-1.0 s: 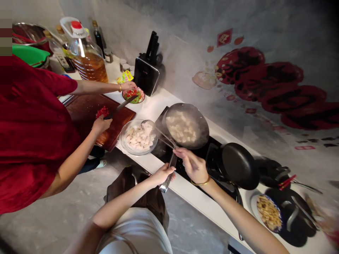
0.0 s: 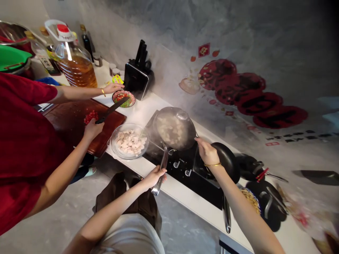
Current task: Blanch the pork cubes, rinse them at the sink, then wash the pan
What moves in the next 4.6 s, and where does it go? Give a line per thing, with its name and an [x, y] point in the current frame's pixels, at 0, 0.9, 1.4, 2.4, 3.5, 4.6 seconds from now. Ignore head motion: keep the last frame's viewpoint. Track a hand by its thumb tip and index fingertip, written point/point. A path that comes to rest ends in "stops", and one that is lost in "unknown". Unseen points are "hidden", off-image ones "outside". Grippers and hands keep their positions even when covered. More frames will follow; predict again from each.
long-handled steel slotted ladle: [191, 127] [200, 140] [198, 149] [202, 140] [149, 148] [188, 132]
left hand: [167, 168]/[165, 172] [168, 169]/[165, 173] [167, 169]/[165, 172] [167, 168]/[166, 172] [148, 153]/[153, 157] [169, 168]/[165, 170]
right hand: [198, 144]/[194, 140] [223, 150]/[219, 148] [221, 152]/[215, 151] [232, 138]/[226, 137] [160, 168]/[152, 162] [195, 147]/[191, 143]

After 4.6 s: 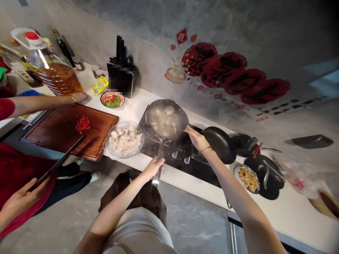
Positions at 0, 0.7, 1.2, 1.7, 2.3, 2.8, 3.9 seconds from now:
long-handled steel slotted ladle: [179, 121] [188, 133] [183, 135] [197, 126] [156, 131] [140, 140] [171, 119]
right hand: [188, 134]/[184, 132] [205, 126]/[200, 130] [212, 125]/[211, 128] [229, 120]/[230, 122] [182, 134]/[179, 135] [163, 167]/[155, 156] [178, 130]/[173, 128]

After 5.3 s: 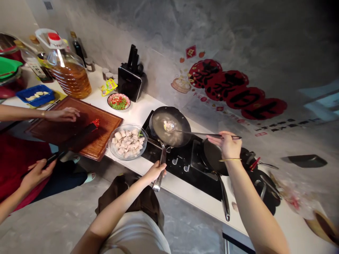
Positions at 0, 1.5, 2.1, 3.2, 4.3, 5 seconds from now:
long-handled steel slotted ladle: [193, 133] [185, 127] [198, 142] [179, 134] [144, 143] [187, 127]
right hand: [222, 134]/[222, 133] [195, 143]/[188, 141] [221, 139]/[215, 141] [206, 129]/[205, 133] [164, 167]/[157, 167] [195, 139]/[191, 137]

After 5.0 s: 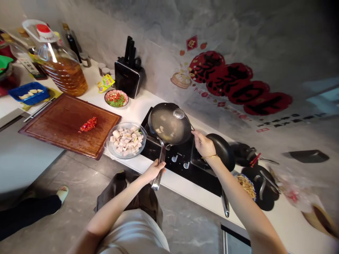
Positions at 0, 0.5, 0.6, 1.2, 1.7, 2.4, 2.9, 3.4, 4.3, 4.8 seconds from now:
long-handled steel slotted ladle: [188, 123] [181, 130] [176, 129] [177, 120] [178, 122] [178, 122] [191, 123] [145, 143] [183, 121] [176, 114]
left hand: [166, 162]/[163, 165] [166, 162]/[164, 165] [167, 162]/[164, 165] [166, 162]/[164, 165] [167, 162]/[164, 165] [167, 162]/[164, 165] [167, 161]/[164, 165] [166, 162]/[166, 162] [70, 134]/[73, 138] [151, 154]/[147, 158]
right hand: [195, 136]/[191, 134] [195, 129]/[191, 132] [190, 126]/[186, 130] [195, 111]/[189, 116] [185, 135]/[181, 134] [203, 113]/[201, 117] [221, 122]/[216, 126] [165, 169]/[160, 169] [188, 131]/[185, 129] [183, 116]/[180, 118]

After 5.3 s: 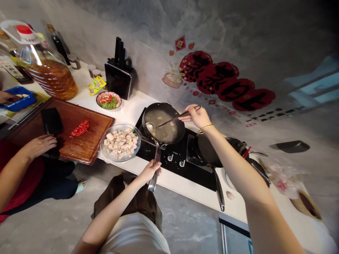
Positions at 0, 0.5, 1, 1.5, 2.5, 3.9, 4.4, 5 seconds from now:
long-handled steel slotted ladle: [168, 121] [185, 119] [170, 126] [141, 138] [185, 129] [143, 143] [145, 139] [145, 140]
right hand: [187, 104]/[186, 110] [211, 111]/[210, 114] [200, 119]/[197, 124] [164, 162]/[158, 163] [202, 126]/[198, 128] [168, 162]/[162, 164] [174, 157]/[167, 160] [170, 159]/[164, 161]

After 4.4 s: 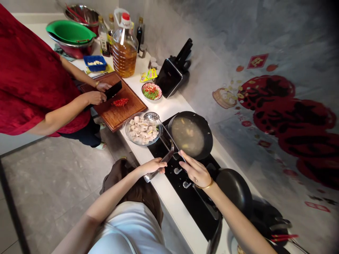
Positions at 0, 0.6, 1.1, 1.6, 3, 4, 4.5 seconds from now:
long-handled steel slotted ladle: [167, 134] [166, 136] [166, 137] [215, 133] [219, 146] [172, 130] [209, 149]
left hand: [170, 164]/[166, 166] [170, 163]/[166, 166] [171, 163]/[166, 167] [170, 165]/[166, 168] [171, 165]/[168, 168] [153, 161]/[153, 167] [131, 145]/[130, 148]
right hand: [186, 166]/[177, 163] [180, 167]/[173, 164] [180, 166]/[174, 163] [232, 164]/[230, 156] [267, 159]/[259, 159] [194, 163]/[189, 158] [233, 164]/[228, 164]

